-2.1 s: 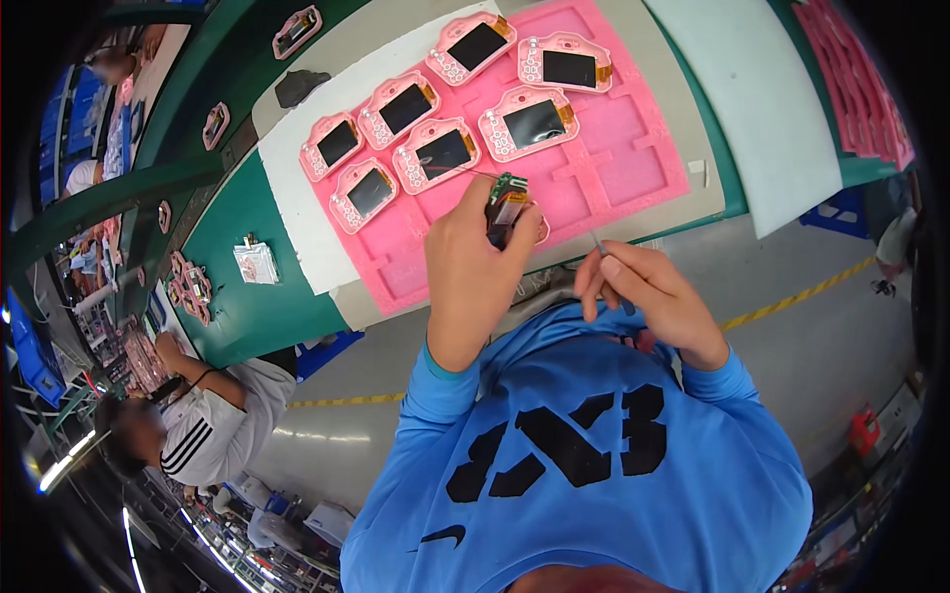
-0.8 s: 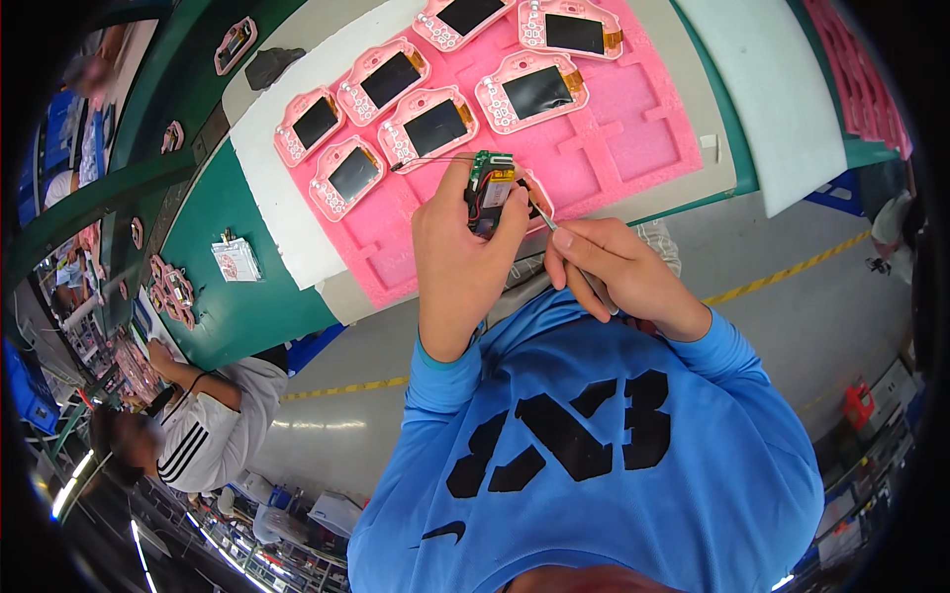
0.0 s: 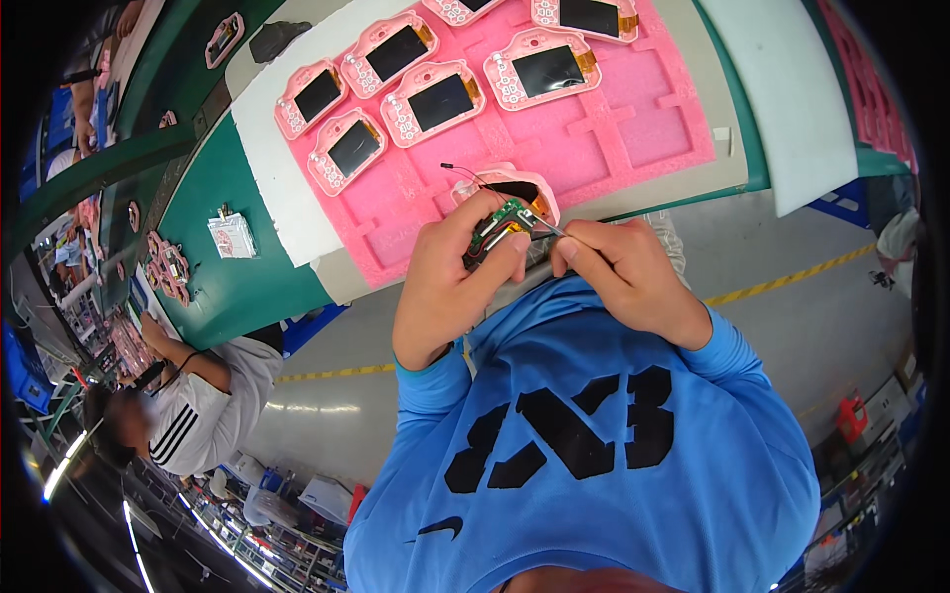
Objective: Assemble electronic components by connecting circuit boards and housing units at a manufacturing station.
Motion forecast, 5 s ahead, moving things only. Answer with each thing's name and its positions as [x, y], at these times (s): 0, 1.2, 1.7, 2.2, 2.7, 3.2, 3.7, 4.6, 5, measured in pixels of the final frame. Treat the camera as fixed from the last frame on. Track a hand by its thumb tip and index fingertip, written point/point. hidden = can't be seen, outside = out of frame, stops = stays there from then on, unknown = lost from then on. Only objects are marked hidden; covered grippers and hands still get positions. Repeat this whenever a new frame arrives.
metal tweezers: [557, 231] [669, 244] [555, 176] [562, 181] [574, 175] [567, 163] [640, 123] [820, 180] hidden
green circuit board with battery: [500, 233] [505, 231] [538, 173] [535, 178] [543, 175] [535, 167] [442, 187] [238, 31] hidden
pink housing with screen: [514, 197] [529, 196] [522, 159] [530, 169] [540, 168] [533, 161] [439, 198] [236, 34] hidden
white foam sheet: [791, 89] [791, 89] [791, 89] [791, 89] [791, 89] [791, 89] [791, 89] [777, 65] [846, 95]
left hand: [519, 247]/[521, 222] [510, 197]/[537, 184] [490, 203]/[470, 131] [525, 206]/[489, 130] [530, 206]/[491, 139] [532, 203]/[495, 137] [426, 230]/[365, 157] [220, 49]/[202, 40] [219, 47]/[218, 39]
right hand: [563, 248]/[562, 272] [607, 248]/[588, 214] [566, 198]/[532, 157] [578, 197]/[541, 159] [578, 191]/[545, 161] [567, 178]/[545, 143] [635, 125]/[624, 108] [812, 168]/[800, 190] [854, 227]/[847, 212]

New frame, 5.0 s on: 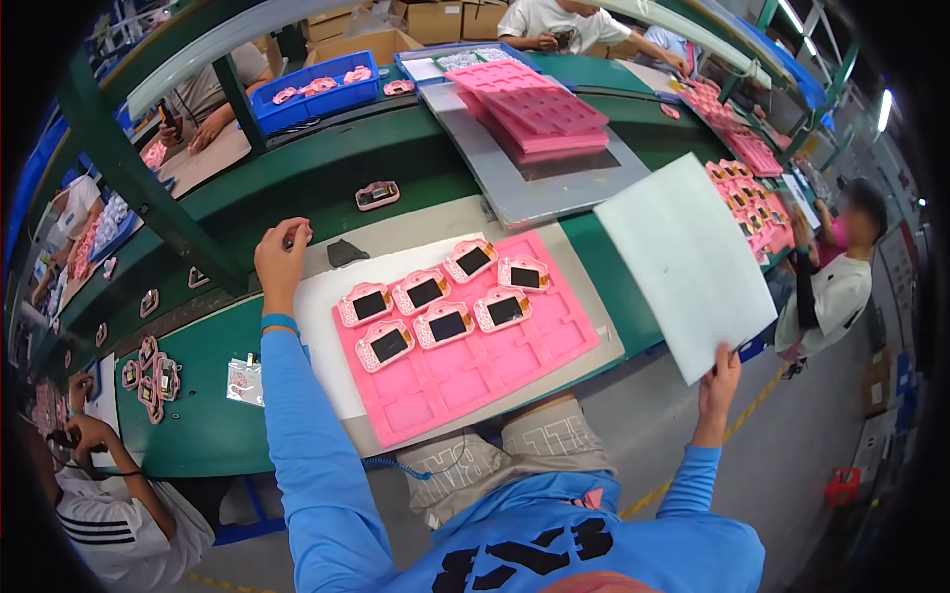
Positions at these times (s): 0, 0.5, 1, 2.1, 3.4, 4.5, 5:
metal tweezers: hidden hidden hidden hidden hidden [555, 409] [588, 380]
white foam sheet: [687, 264] [680, 159] [759, 204] hidden hidden hidden hidden
green circuit board with battery: hidden hidden hidden [720, 360] [636, 268] [509, 444] [506, 384]
pink housing with screen: [503, 310] [503, 310] [503, 310] [503, 310] [510, 308] [520, 361] [520, 361]
left hand: [303, 231]/[303, 225] [304, 236]/[307, 232] [305, 230]/[309, 227] [519, 473]/[539, 424] [511, 336]/[512, 318] [522, 444]/[528, 447] [541, 384]/[528, 379]
right hand: [721, 341]/[713, 338] [730, 236]/[717, 233] [784, 254]/[775, 267] [772, 430]/[748, 431] [635, 273]/[642, 275] [540, 432]/[540, 431] [579, 379]/[569, 393]

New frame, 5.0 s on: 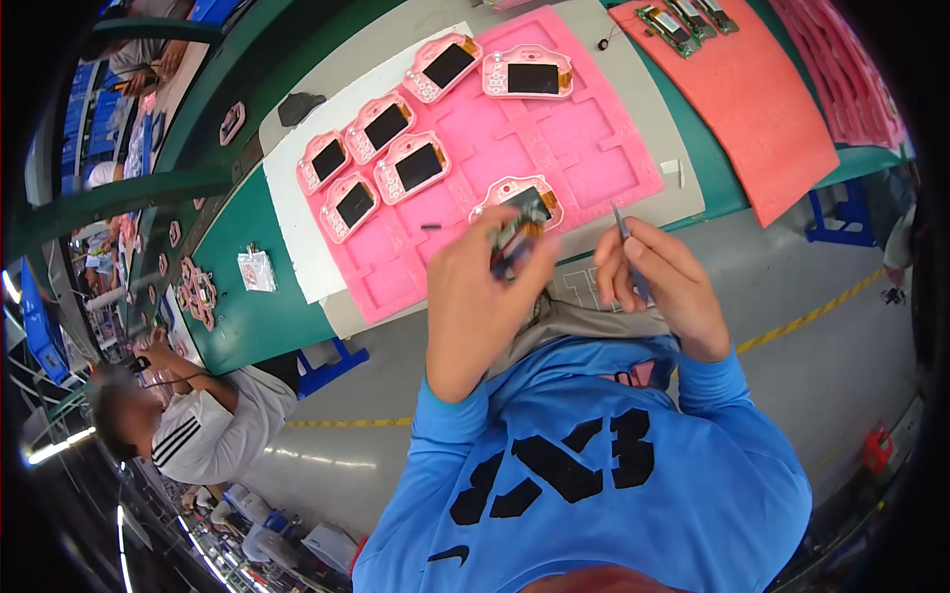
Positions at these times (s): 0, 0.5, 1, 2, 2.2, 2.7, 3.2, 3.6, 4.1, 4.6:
metal tweezers: [629, 252] [586, 261] [581, 258] [577, 263] [573, 260] [552, 258] [553, 258] [554, 261] stops
green circuit board with battery: [515, 237] [505, 195] [502, 190] [503, 192] [482, 232] [497, 257] stops
pink housing with screen: [520, 205] [520, 205] [520, 205] [520, 205] [520, 205] [519, 229] stops
left hand: [552, 252]/[537, 238] [536, 195]/[519, 178] [530, 196]/[517, 176] [528, 200]/[515, 180] [514, 227]/[506, 205] [505, 250]/[510, 240] [508, 248]/[514, 240] stops
right hand: [615, 248]/[597, 266] [580, 244]/[573, 278] [571, 241]/[563, 278] [564, 240]/[560, 281] [566, 245]/[560, 286] [560, 273]/[554, 293] [563, 274]/[555, 291] [565, 280]/[558, 293] [570, 275]/[562, 290] [574, 275]/[566, 287]

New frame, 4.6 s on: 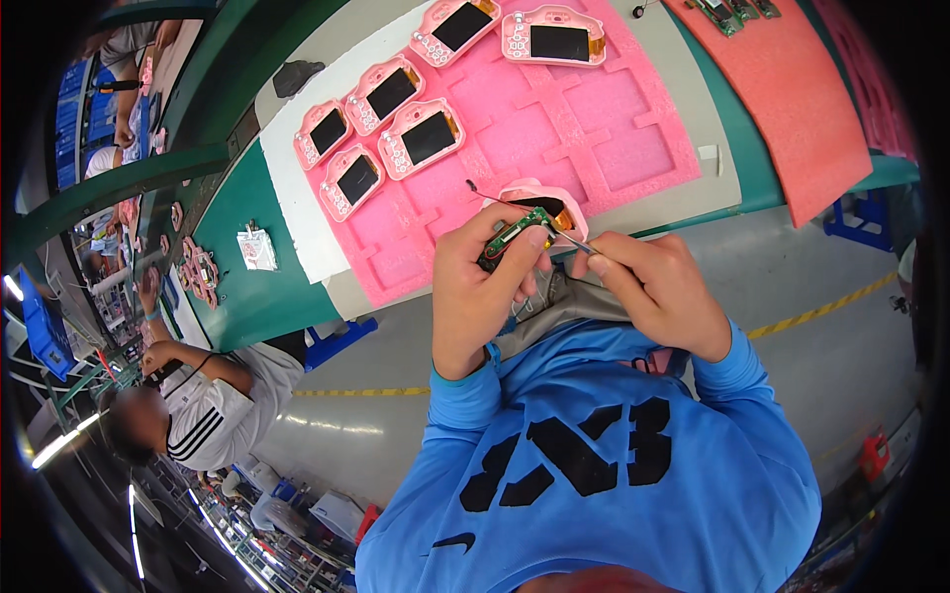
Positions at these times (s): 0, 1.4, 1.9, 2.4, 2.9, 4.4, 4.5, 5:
metal tweezers: [585, 248] [590, 247] [585, 251] [581, 251] [575, 254] [574, 260] [578, 257] [585, 268]
green circuit board with battery: [515, 236] [508, 248] [515, 239] [514, 239] [515, 257] [515, 255] [519, 250] [544, 260]
left hand: [534, 232]/[540, 226] [533, 240]/[525, 219] [548, 232]/[522, 199] [545, 237]/[522, 205] [537, 262]/[530, 243] [544, 247]/[540, 235] [544, 243]/[544, 233] [503, 188]/[542, 186]
right hand: [599, 263]/[590, 274] [602, 257]/[582, 278] [595, 260]/[570, 286] [590, 263]/[564, 288] [586, 268]/[563, 285] [582, 277]/[564, 285] [583, 275]/[566, 280] [594, 271]/[568, 235]

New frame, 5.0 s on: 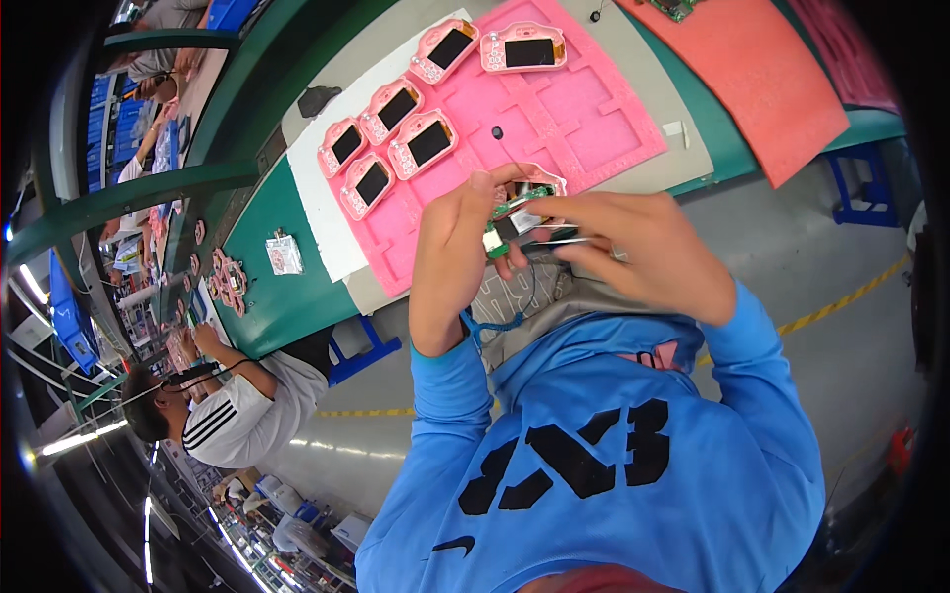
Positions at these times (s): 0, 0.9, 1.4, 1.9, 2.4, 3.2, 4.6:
metal tweezers: [567, 240] [554, 194] [550, 181] [624, 157] [691, 99] [754, 64] [678, 177]
green circuit board with battery: [518, 221] [451, 216] [438, 212] [317, 253] [318, 52] [276, 93] [276, 93]
pink housing with screen: [528, 188] [450, 210] [437, 208] [318, 254] [318, 54] [276, 94] [276, 94]
green circuit board with battery: [671, 9] [671, 9] [671, 9] [671, 9] [671, 9] [726, 47] [563, 192]
pink housing with screen: [524, 50] [524, 50] [524, 50] [524, 50] [524, 50] [568, 121] [577, 151]
left hand: [490, 175]/[527, 176] [522, 225]/[500, 164] [521, 226]/[498, 168] [420, 236]/[374, 182] [327, 68]/[314, 56] [559, 151]/[556, 140] [600, 217]/[583, 204]
right hand: [576, 243]/[549, 212] [556, 212]/[544, 181] [556, 207]/[536, 168] [614, 177]/[611, 148] [680, 111]/[677, 93] [723, 65]/[723, 57] [658, 209]/[638, 212]

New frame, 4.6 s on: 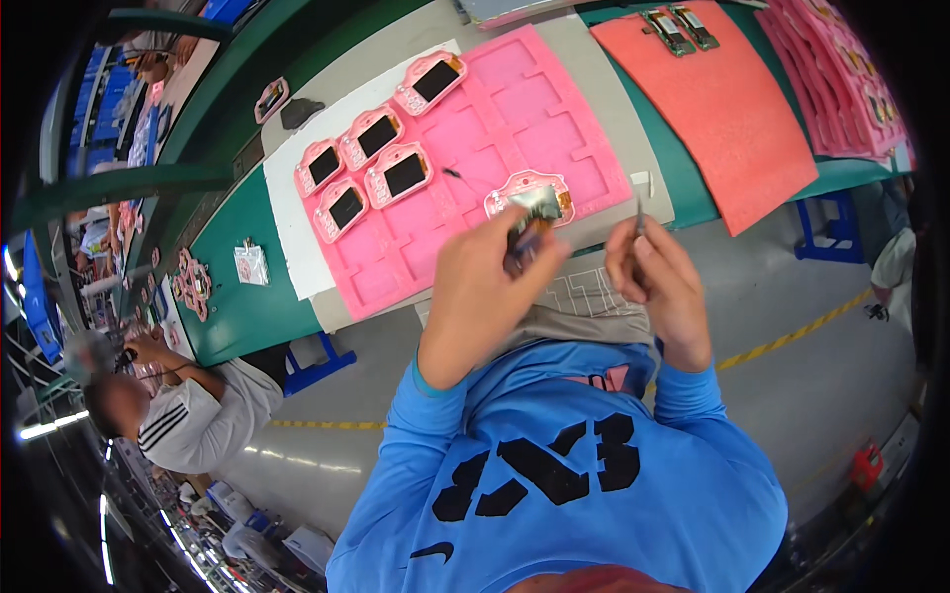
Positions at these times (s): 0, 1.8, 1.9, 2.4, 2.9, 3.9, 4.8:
metal tweezers: [640, 225] [582, 266] [582, 267] [562, 250] [558, 250] [558, 254] [539, 218]
green circuit board with battery: [528, 233] [523, 186] [520, 184] [508, 237] [508, 238] [507, 241] [516, 227]
left hand: [561, 258]/[546, 244] [548, 206]/[538, 175] [544, 202]/[537, 178] [519, 246]/[522, 229] [525, 246]/[525, 234] [527, 249]/[526, 239] [522, 211]/[519, 170]
right hand: [617, 254]/[598, 256] [573, 244]/[554, 277] [572, 244]/[550, 277] [566, 263]/[540, 269] [564, 267]/[544, 266] [568, 272]/[548, 269] [544, 237]/[529, 198]

